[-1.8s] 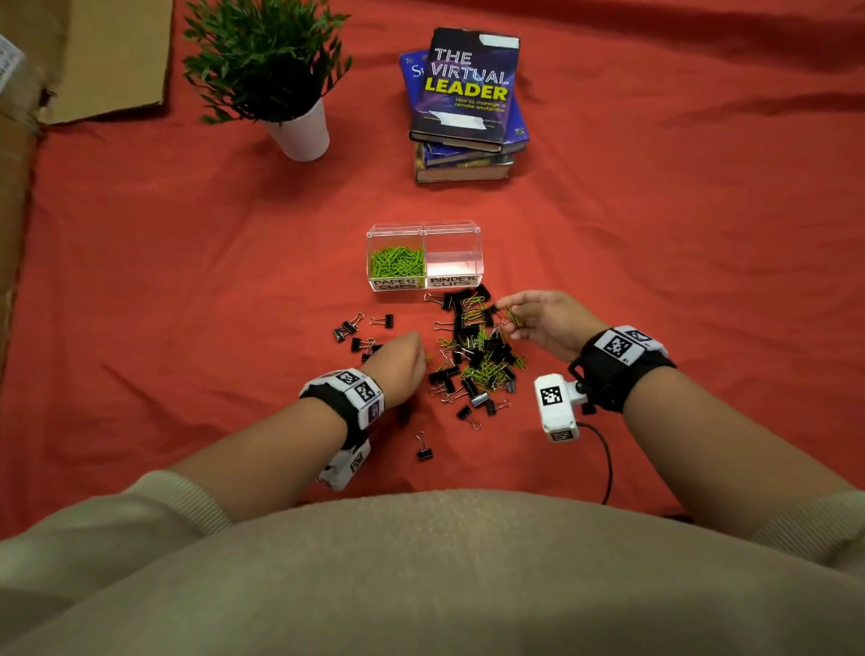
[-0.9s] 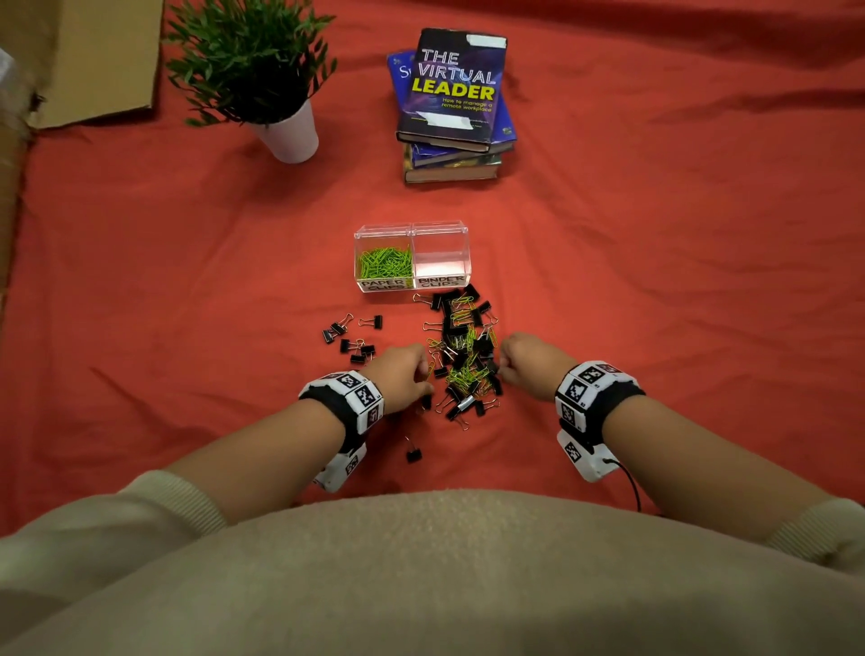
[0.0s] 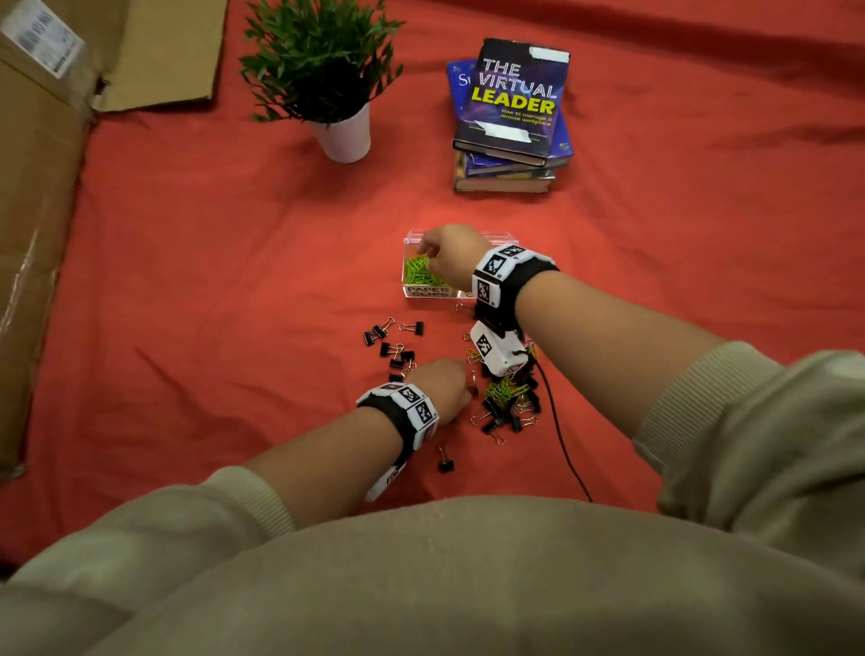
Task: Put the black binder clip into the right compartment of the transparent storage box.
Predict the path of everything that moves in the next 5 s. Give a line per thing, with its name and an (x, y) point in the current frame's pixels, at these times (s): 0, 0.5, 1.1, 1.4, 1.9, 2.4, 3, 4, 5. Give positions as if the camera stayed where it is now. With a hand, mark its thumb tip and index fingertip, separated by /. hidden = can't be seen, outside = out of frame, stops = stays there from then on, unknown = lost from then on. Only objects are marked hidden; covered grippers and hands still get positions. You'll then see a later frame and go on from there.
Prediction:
left hand: (464, 388)/(456, 379) (432, 264)/(434, 264) (481, 320)/(486, 313) (474, 335)/(478, 320) (490, 332)/(494, 327) (478, 318)/(480, 321) (516, 346)/(511, 323) (503, 333)/(495, 326) (512, 344)/(505, 346)
right hand: (435, 260)/(420, 254) (512, 359)/(509, 359) (512, 323)/(514, 311) (520, 329)/(532, 324) (555, 331)/(563, 348) (550, 333)/(547, 334) (543, 350)/(546, 347) (573, 332)/(563, 338) (547, 362)/(556, 362)

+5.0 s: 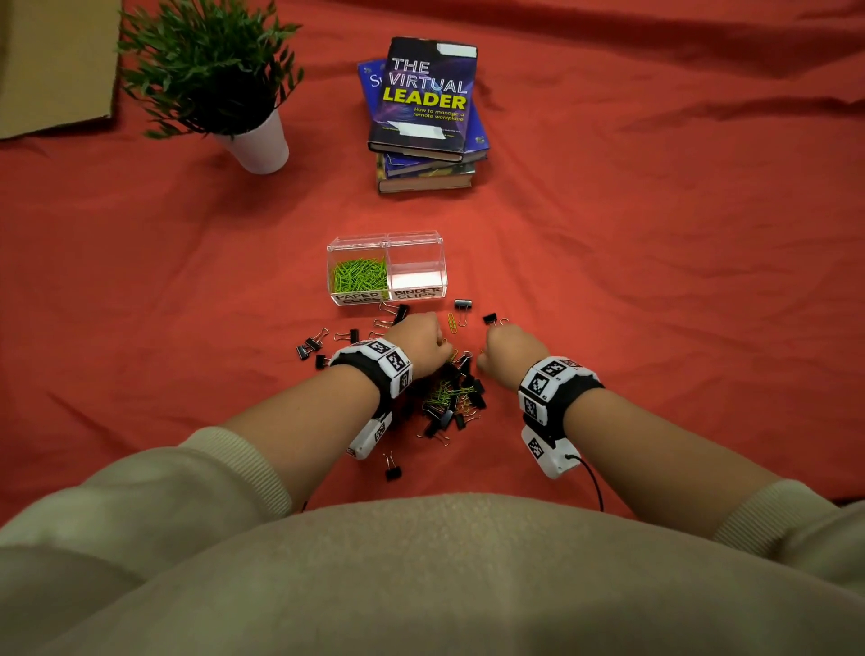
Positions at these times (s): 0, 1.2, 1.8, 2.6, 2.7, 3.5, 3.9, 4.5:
left hand: (447, 342)/(440, 345) (389, 296)/(386, 302) (337, 287)/(343, 282) (390, 359)/(391, 355) (379, 359)/(385, 354) (393, 357)/(378, 344) (385, 360)/(380, 347) (399, 337)/(412, 353)
right hand: (484, 355)/(494, 354) (445, 341)/(450, 349) (366, 261)/(355, 263) (469, 354)/(466, 351) (463, 347)/(459, 347) (455, 341)/(452, 333) (428, 368)/(430, 356) (449, 335)/(441, 333)

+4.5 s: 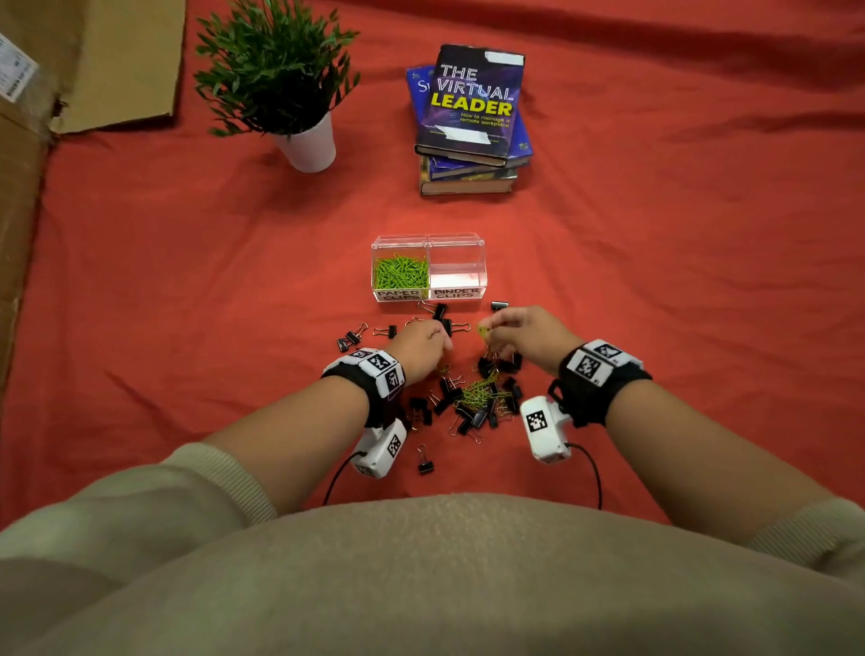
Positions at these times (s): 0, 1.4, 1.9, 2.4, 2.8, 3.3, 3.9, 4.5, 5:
bunch of green paper clips: hidden hidden hidden hidden hidden (480, 397) (480, 397) (489, 389) (503, 332)
left hand: (438, 334)/(451, 351) (480, 331)/(478, 337) (467, 343)/(467, 342) (473, 358)/(467, 352) (465, 340)/(470, 340) (482, 408)/(468, 390) (468, 403)/(464, 376) (462, 390)/(454, 377) (455, 365)/(445, 366)
right hand: (488, 335)/(480, 333) (506, 347)/(500, 354) (494, 367)/(493, 360) (504, 362)/(506, 365) (524, 343)/(508, 333) (503, 368)/(504, 376) (481, 396)/(496, 378) (493, 390)/(494, 394) (481, 321)/(484, 326)

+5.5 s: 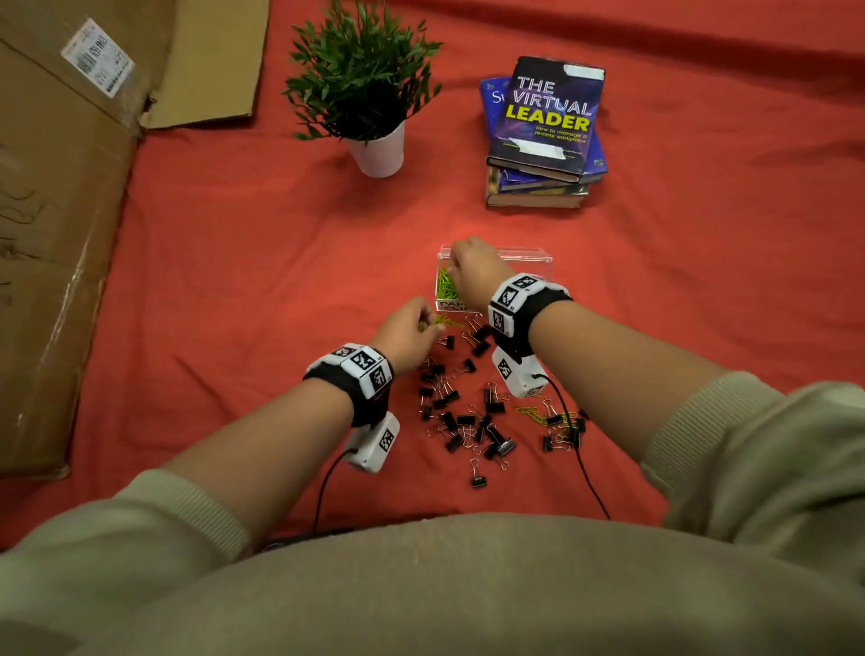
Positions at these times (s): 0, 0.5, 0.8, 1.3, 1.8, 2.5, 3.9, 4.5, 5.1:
left hand: (442, 323)/(433, 324) (458, 277)/(460, 272) (497, 308)/(496, 297) (534, 406)/(529, 386) (525, 397)/(529, 388) (511, 372)/(538, 374) (535, 400)/(537, 387) (539, 383)/(532, 381) (536, 374)/(552, 392)
right hand: (455, 270)/(456, 267) (545, 307)/(533, 308) (577, 375)/(575, 374) (573, 391)/(574, 385) (569, 367)/(563, 367) (558, 388)/(551, 368) (570, 413)/(571, 401) (589, 390)/(589, 397) (581, 431)/(580, 415)

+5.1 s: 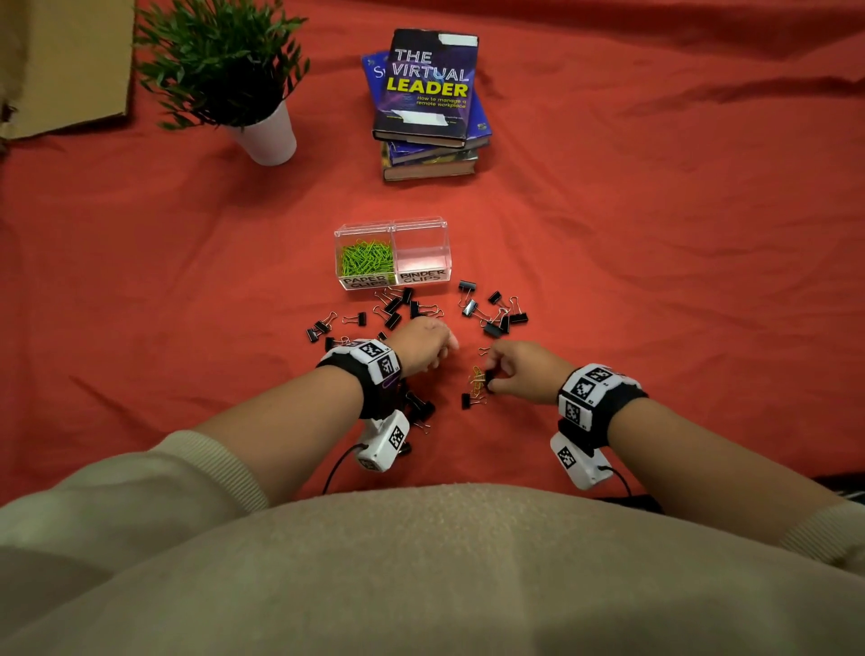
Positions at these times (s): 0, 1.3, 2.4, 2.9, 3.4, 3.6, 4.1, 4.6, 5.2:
black binder clip: hidden hidden hidden (382, 340) (388, 334) (387, 320) (430, 250) stops
black binder clip: (322, 326) (322, 326) (322, 325) (345, 342) (338, 342) (341, 339) (357, 313) (409, 247) (411, 263)
black binder clip: (466, 287) (466, 287) (466, 287) (466, 287) (466, 287) (466, 287) (466, 287) (452, 307) (436, 284)
left hand: (443, 335)/(458, 349) (448, 371)/(448, 358) (334, 338)/(324, 311) (352, 359)/(349, 334) (341, 358)/(346, 338) (343, 349)/(346, 335) (366, 319)/(372, 311) (409, 253)/(418, 241) (397, 332)/(409, 315)
right hand: (492, 383)/(491, 369) (477, 379)/(488, 385) (359, 265)/(347, 258) (390, 343)/(378, 327) (403, 344)/(394, 342) (400, 319)/(394, 323) (466, 249)/(459, 236) (457, 329)/(446, 302) (438, 291)/(434, 285)

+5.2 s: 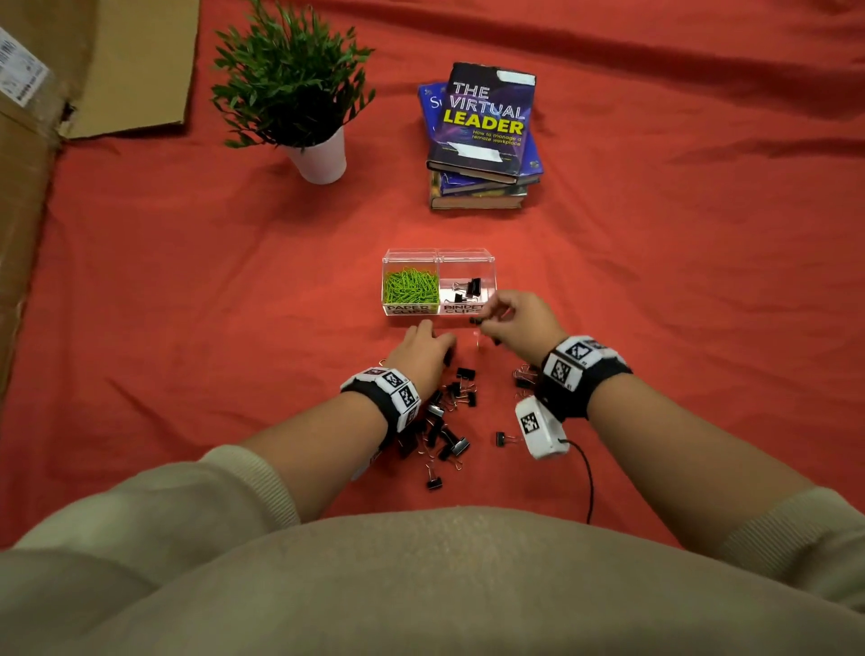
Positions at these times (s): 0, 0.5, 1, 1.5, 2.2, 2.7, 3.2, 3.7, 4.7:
black binder clip: (481, 321) (458, 286) (458, 286) hidden hidden hidden hidden hidden hidden
black binder clip: (449, 356) (441, 358) (443, 360) (466, 272) hidden hidden hidden hidden hidden
black binder clip: hidden (537, 368) (512, 375) (496, 368) (467, 280) hidden hidden hidden hidden
black binder clip: hidden hidden hidden hidden (486, 373) (454, 385) (470, 376) (474, 278) hidden
black binder clip: hidden hidden hidden hidden hidden hidden hidden (469, 378) (486, 391)
left hand: (436, 363)/(448, 346) (433, 368)/(440, 350) (444, 362)/(441, 354) (475, 273)/(472, 272) (423, 345)/(426, 333) (436, 395)/(431, 377) (431, 394)/(428, 381) (418, 379)/(422, 382) (449, 385)/(463, 363)
right hand: (483, 328)/(481, 322) (523, 303)/(516, 291) (514, 389)/(511, 368) (493, 381)/(491, 369) (464, 287)/(460, 277) (466, 405)/(451, 380) (465, 394)/(464, 388) (465, 286)/(470, 279) (481, 403)/(486, 384)

